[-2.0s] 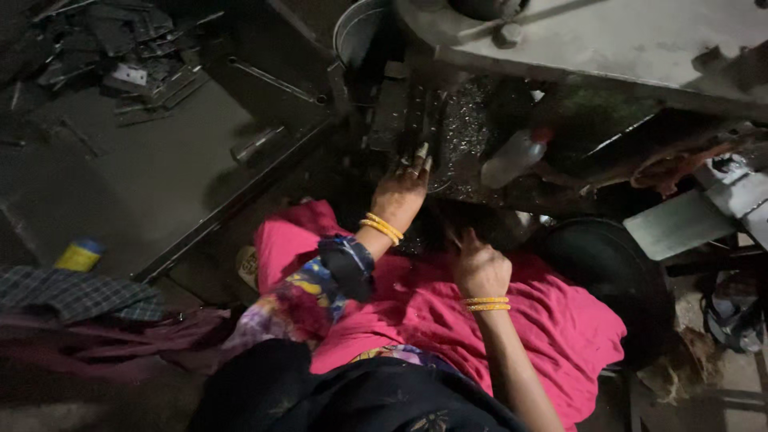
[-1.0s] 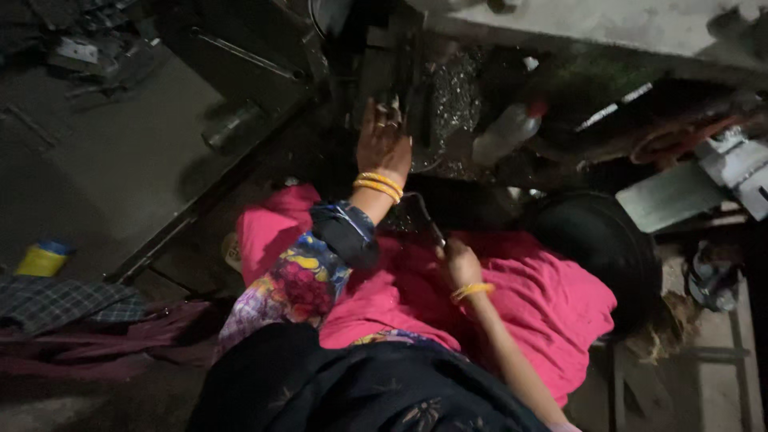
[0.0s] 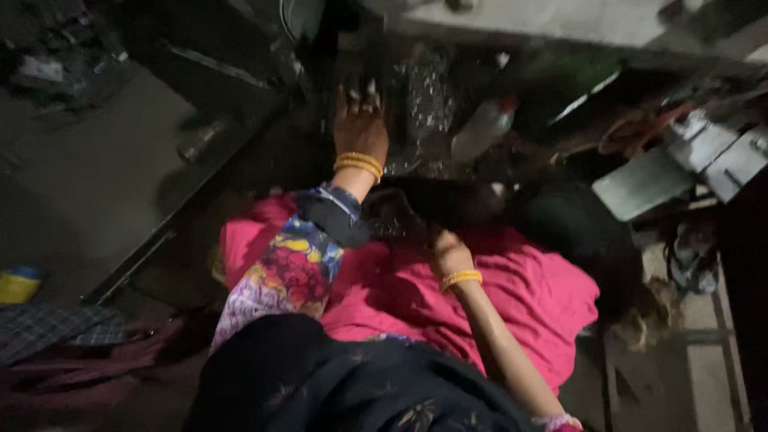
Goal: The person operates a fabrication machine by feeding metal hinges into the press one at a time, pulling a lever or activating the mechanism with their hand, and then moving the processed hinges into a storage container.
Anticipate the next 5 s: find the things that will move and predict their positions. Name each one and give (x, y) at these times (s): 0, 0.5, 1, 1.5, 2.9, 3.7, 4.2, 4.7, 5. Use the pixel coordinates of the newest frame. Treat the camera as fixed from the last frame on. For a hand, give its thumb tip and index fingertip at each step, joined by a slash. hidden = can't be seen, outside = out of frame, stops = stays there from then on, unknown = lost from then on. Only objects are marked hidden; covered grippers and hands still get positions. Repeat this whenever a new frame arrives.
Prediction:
bent metal lever handle: (415, 221) (410, 217) (411, 205) (408, 203) (412, 226) (410, 198) (409, 194) (410, 205) (411, 226)
metal hinge: (362, 88) (365, 89) (373, 82) (373, 81) (375, 81) (375, 87) (364, 116) (358, 98) (356, 92)
left hand: (383, 116)/(381, 90) (379, 117)/(383, 92) (381, 107)/(387, 82) (381, 112)/(389, 88) (387, 102)/(388, 77) (398, 124)/(394, 94) (391, 153)/(378, 120) (388, 132)/(371, 99) (386, 125)/(379, 92)
right hand: (436, 240)/(434, 235) (426, 238)/(435, 239) (434, 233)/(437, 231) (430, 222)/(435, 226) (423, 245)/(429, 249) (409, 217)/(427, 211) (413, 222)/(429, 207) (412, 230)/(427, 207) (417, 246)/(430, 242)

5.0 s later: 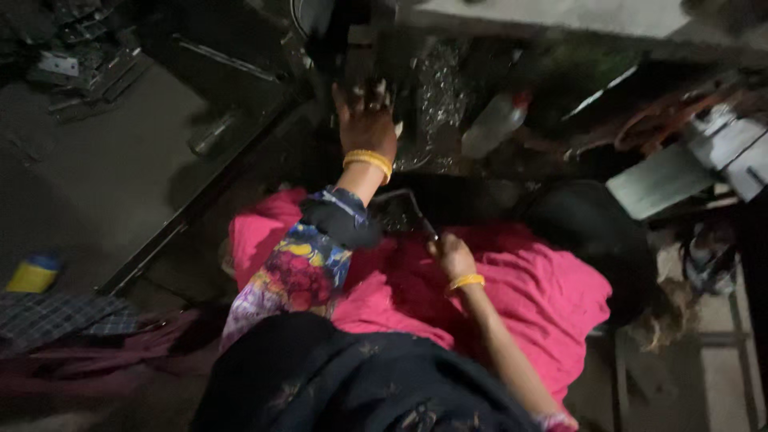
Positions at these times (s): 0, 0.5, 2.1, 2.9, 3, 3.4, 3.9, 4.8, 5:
bent metal lever handle: (424, 221) (420, 219) (436, 196) (432, 190) (432, 192) (437, 193) (431, 189) (426, 212) (429, 200)
metal hinge: (212, 133) (212, 133) hidden (221, 104) (226, 116) outside (399, 100) (377, 96) (382, 91)
left hand: (400, 120)/(394, 86) (395, 113)/(387, 84) (228, 110)/(215, 110) (215, 115)/(206, 108) (221, 110)/(212, 101) (275, 16)/outside (389, 137)/(403, 103) (399, 129)/(392, 103) (398, 116)/(397, 88)
right hand: (430, 241)/(443, 237) (434, 237)/(441, 238) (442, 201)/(460, 208) (434, 209)/(453, 203) (433, 210)/(450, 204) (443, 209)/(460, 204) (439, 206)/(455, 196) (439, 236)/(450, 239) (449, 225)/(457, 223)

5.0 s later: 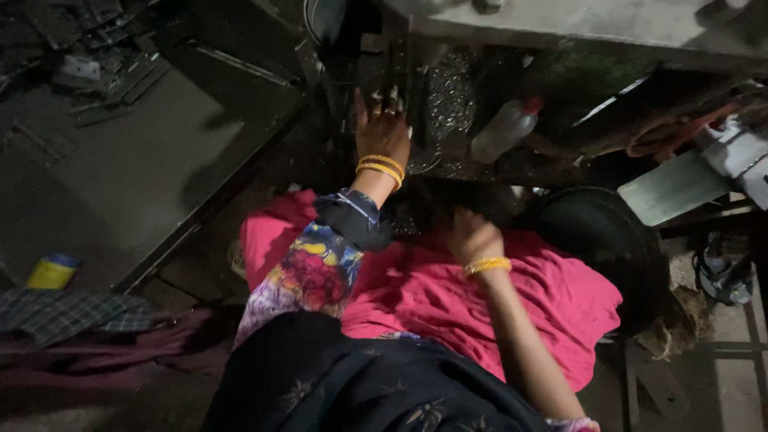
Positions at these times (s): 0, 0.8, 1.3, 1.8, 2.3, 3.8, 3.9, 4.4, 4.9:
bent metal lever handle: (433, 204) (430, 207) (436, 209) (431, 198) (430, 200) (429, 206) (424, 218) stops
metal hinge: (386, 96) (380, 83) (395, 93) (405, 89) (385, 114) (377, 95) (371, 92) (377, 83) (372, 72)
left hand: (403, 121)/(402, 93) (393, 112)/(402, 85) (417, 121)/(411, 95) (426, 114)/(424, 90) (408, 148)/(399, 116) (400, 123)/(395, 96) (397, 120)/(395, 91) (386, 115)/(387, 85) (388, 100)/(384, 71)
right hand: (452, 230)/(461, 227) (453, 231)/(455, 227) (450, 225)/(455, 230) (449, 215)/(451, 215) (443, 213)/(447, 210) (451, 230)/(452, 224) (435, 239)/(440, 239) (436, 244)/(450, 244) (449, 239)/(443, 247)

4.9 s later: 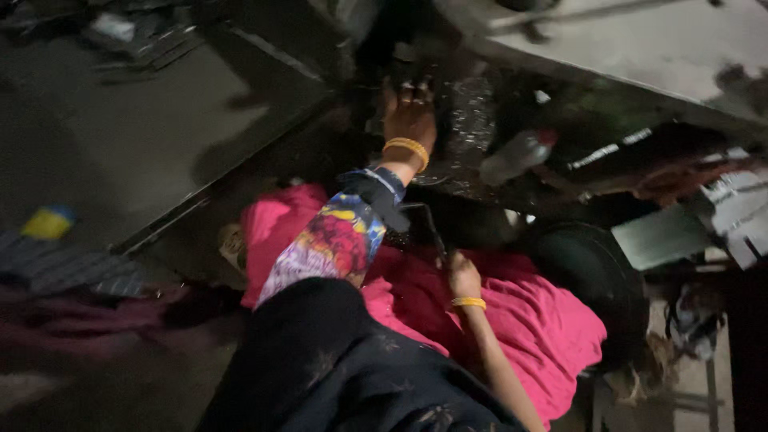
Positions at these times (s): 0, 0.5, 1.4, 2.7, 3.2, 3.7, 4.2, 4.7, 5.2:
bent metal lever handle: (434, 233) (451, 206) (460, 215) (422, 210) (468, 195) (467, 194) (451, 204) (442, 225) (437, 235)
metal hinge: hidden hidden (170, 108) (187, 151) (438, 118) (426, 134) (416, 125) (416, 116) (417, 112)
left hand: (424, 111)/(425, 83) (209, 80)/(180, 45) (107, 77)/(59, 71) (232, 160)/(209, 139) (435, 146)/(444, 117) (439, 169)/(432, 135) (433, 160)/(434, 124) (437, 151)/(426, 123) (432, 145)/(432, 117)
right hand: (452, 257)/(445, 264) (463, 200)/(488, 192) (475, 203)/(493, 226) (427, 225)/(440, 223) (464, 213)/(478, 207) (459, 219)/(475, 212) (445, 230)/(463, 216) (449, 246)/(460, 242) (446, 255)/(452, 253)

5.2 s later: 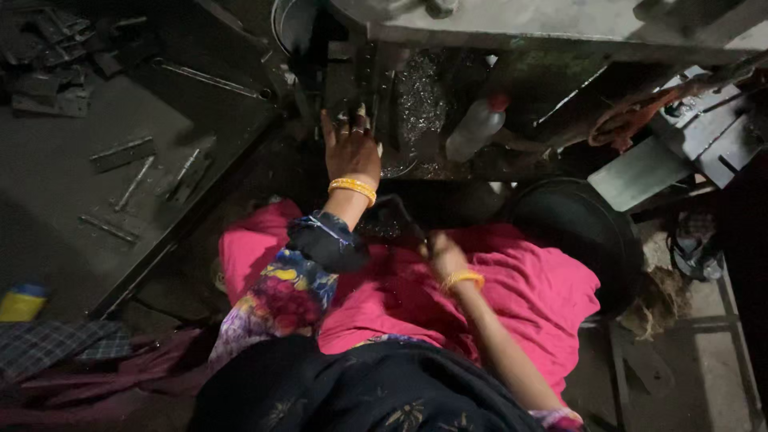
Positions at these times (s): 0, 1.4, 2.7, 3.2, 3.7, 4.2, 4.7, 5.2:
bent metal lever handle: (410, 226) (410, 232) (404, 204) (401, 209) (392, 205) (402, 215) (403, 230) (400, 220)
metal hinge: (354, 110) (354, 87) (346, 131) (347, 124) (339, 120) (344, 119) (343, 123) (341, 108)
left hand: (377, 141)/(369, 112) (369, 110)/(369, 84) (374, 164)/(359, 136) (368, 153)/(359, 130) (363, 151)/(353, 126) (366, 151)/(355, 124) (370, 150)/(358, 117) (358, 131)/(361, 104)
right hand: (423, 243)/(430, 240) (419, 248)/(433, 251) (406, 223)/(420, 222) (406, 232)/(418, 223) (398, 230)/(413, 220) (408, 241)/(420, 220) (413, 245)/(429, 243) (415, 243)/(430, 239)

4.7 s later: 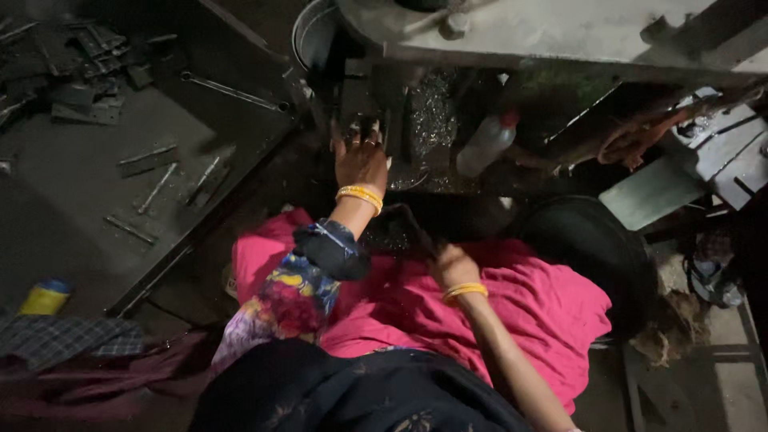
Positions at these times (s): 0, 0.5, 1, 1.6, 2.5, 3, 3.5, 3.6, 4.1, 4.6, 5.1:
bent metal lever handle: (419, 233) (415, 224) (415, 218) (414, 220) (414, 229) (414, 229) (415, 230) (415, 232) (411, 231) (397, 228) (391, 225)
metal hinge: (366, 126) (365, 112) (367, 98) hidden hidden hidden hidden hidden hidden hidden hidden
left hand: (391, 152)/(381, 121) (380, 134)/(384, 108) (381, 120)/(384, 93) (247, 165)/(238, 142) (209, 171)/(184, 172) (213, 168)/(183, 171) (213, 172)/(189, 176) (211, 173)/(189, 177) (272, 169)/(256, 165) (398, 185)/(389, 178) (419, 181)/(415, 177)
right hand: (428, 248)/(443, 247) (429, 246)/(445, 244) (425, 245)/(437, 246) (424, 247)/(435, 235) (414, 254)/(428, 240) (417, 256)/(429, 243) (418, 256)/(430, 241) (417, 258)/(428, 244) (411, 258)/(428, 238) (403, 260)/(409, 243) (398, 255)/(408, 235)

